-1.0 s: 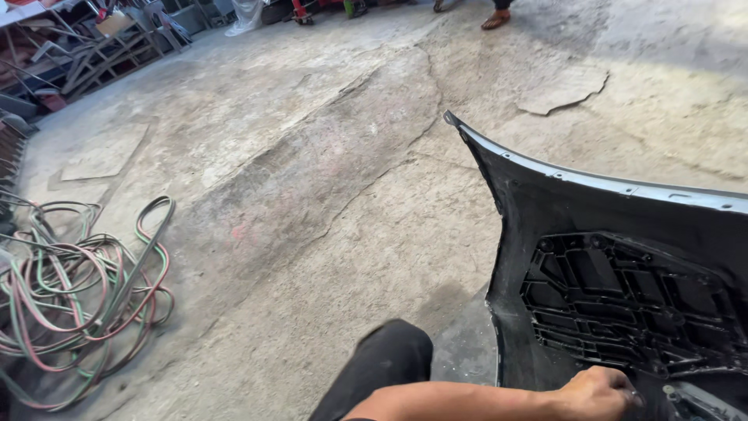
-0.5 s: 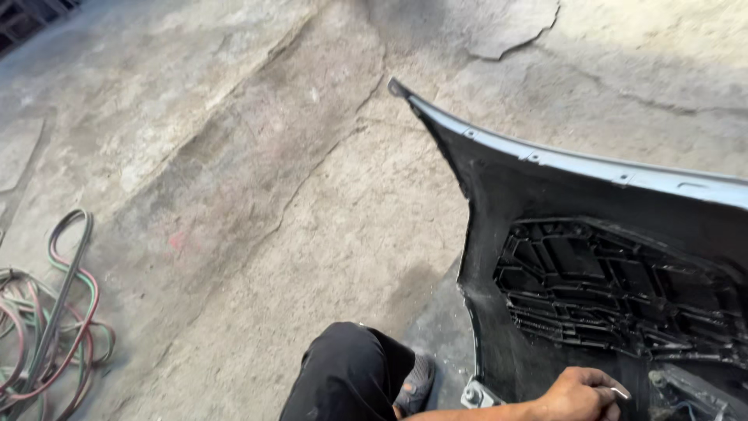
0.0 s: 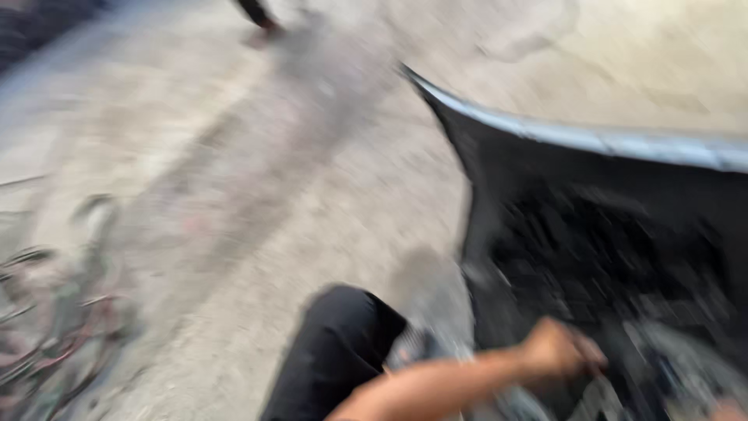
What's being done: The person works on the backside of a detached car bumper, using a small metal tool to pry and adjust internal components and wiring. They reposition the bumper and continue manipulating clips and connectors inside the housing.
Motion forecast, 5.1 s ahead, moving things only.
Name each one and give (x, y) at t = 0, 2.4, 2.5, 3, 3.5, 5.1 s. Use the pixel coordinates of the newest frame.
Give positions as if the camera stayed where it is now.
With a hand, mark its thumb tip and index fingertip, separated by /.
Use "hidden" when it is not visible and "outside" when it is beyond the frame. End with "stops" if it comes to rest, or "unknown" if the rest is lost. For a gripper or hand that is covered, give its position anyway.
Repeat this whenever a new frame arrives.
small metal tool: (591, 365) (644, 306) (637, 310) (613, 309) (585, 307) (602, 331)
left hand: (593, 354)/(593, 358) (614, 331)/(626, 328) (617, 336)/(634, 333) (626, 352)/(657, 330) (589, 316)/(595, 313) (593, 328)/(592, 328)

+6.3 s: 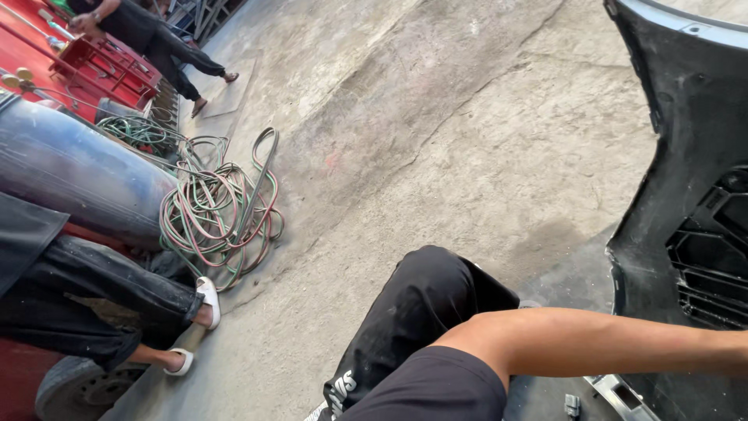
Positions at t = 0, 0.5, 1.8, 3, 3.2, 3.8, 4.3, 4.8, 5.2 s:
left hand: outside/(745, 371) outside outside outside outside outside outside outside outside

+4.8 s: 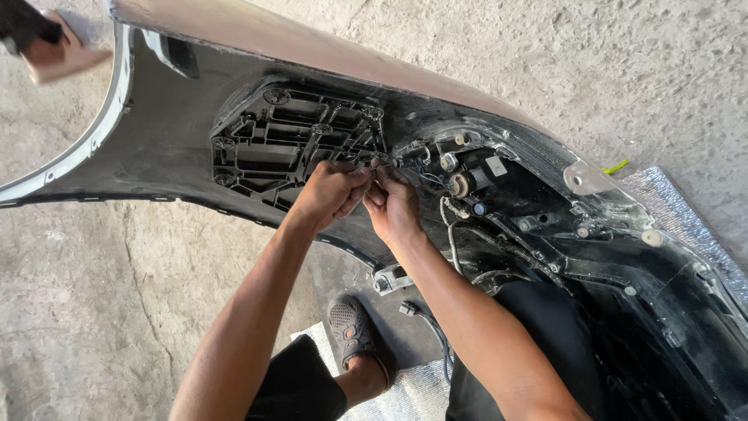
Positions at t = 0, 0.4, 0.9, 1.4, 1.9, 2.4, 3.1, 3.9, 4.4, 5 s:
silver car bumper: (473, 187) (473, 187) (473, 187) (473, 187) (473, 187) (473, 187) (466, 231) (477, 247) (436, 319) (421, 328)
small metal tool: (372, 171) (369, 169) (367, 171) (370, 171) (359, 153) (412, 296) hidden hidden hidden hidden
left hand: (366, 171)/(364, 188) (352, 174)/(352, 177) (355, 166)/(358, 182) (362, 167)/(363, 172) (339, 152)/(349, 166) (398, 287)/(411, 295) (410, 322)/(419, 327) (614, 277)/(585, 273) outside outside
right hand: (383, 167)/(375, 165) (382, 166)/(375, 165) (378, 171)/(372, 168) (379, 170)/(373, 168) (379, 179)/(368, 174) (699, 181)/(685, 175) (601, 165)/(623, 175) (676, 287)/(636, 247) (596, 257)/(578, 242) (559, 261)/(540, 249)

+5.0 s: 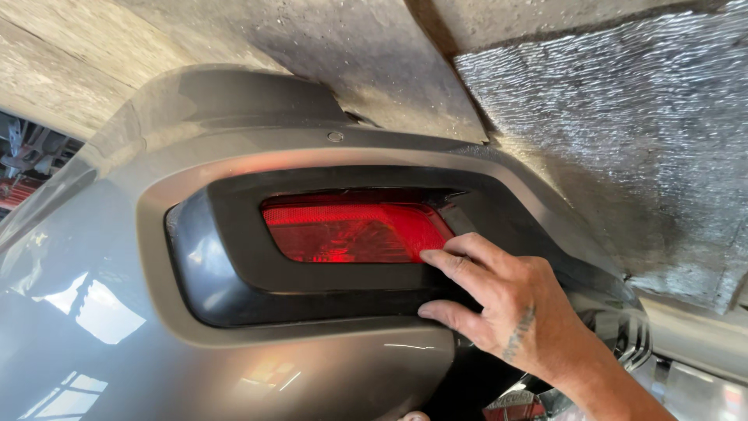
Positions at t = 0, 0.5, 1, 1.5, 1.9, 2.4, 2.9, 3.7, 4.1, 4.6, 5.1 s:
silver car bumper: (316, 287) (310, 279) (305, 244) (277, 309) stops
small metal tool: hidden hidden hidden (224, 355) (307, 382) (354, 324) (270, 212) (168, 154) (163, 143) (139, 139) (118, 116)
left hand: (418, 406)/(408, 374) (436, 389)/(434, 362) (393, 385)/(395, 355) (226, 360)/(229, 358) (310, 371)/(317, 365) (344, 305)/(354, 310) (250, 190)/(270, 196) (163, 174)/(157, 157) (163, 179)/(147, 164) (105, 161)/(158, 162) (121, 125)/(129, 128)
right hand: (425, 316)/(430, 257) (451, 286)/(456, 241) (535, 324)/(522, 259) outside (302, 409)/(305, 395) (364, 343)/(358, 340) (288, 233)/(275, 230) (183, 150)/(184, 145) (180, 117)/(182, 116) (159, 115)/(144, 114) (133, 105)/(140, 119)

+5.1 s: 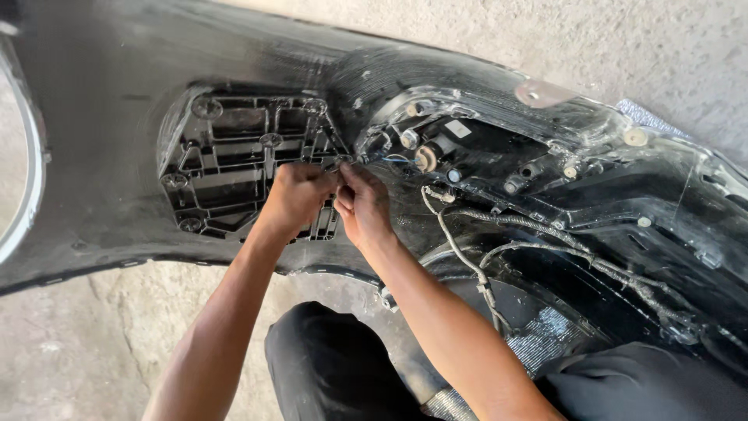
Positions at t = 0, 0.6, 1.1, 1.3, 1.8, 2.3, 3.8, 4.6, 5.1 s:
left hand: (333, 175)/(323, 193) (304, 164)/(317, 193) (310, 173)/(317, 188) (310, 172)/(318, 180) (322, 171)/(319, 180) (324, 178)/(325, 180) (320, 182)/(313, 188) (306, 164)/(314, 188) (313, 164)/(312, 184)
right hand: (347, 167)/(344, 176) (340, 168)/(335, 166) (338, 172)/(331, 170) stops

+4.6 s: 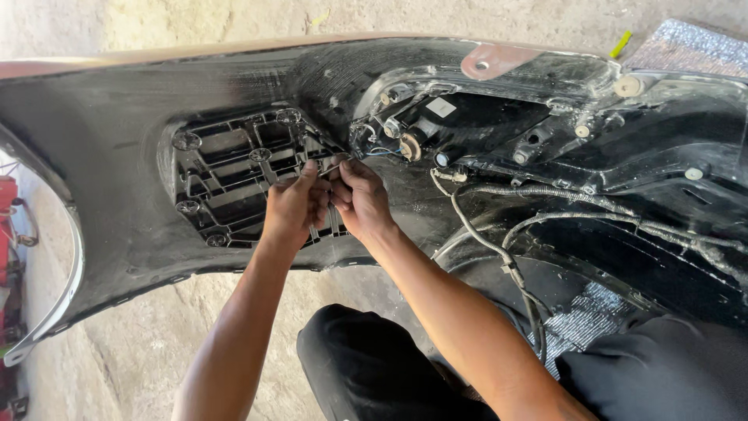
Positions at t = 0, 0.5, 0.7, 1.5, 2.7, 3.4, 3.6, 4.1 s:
left hand: (311, 165)/(323, 187) (318, 164)/(320, 184) (322, 166)/(318, 183) (315, 163)/(332, 190) (330, 181)/(325, 191) (313, 185)/(316, 182) stops

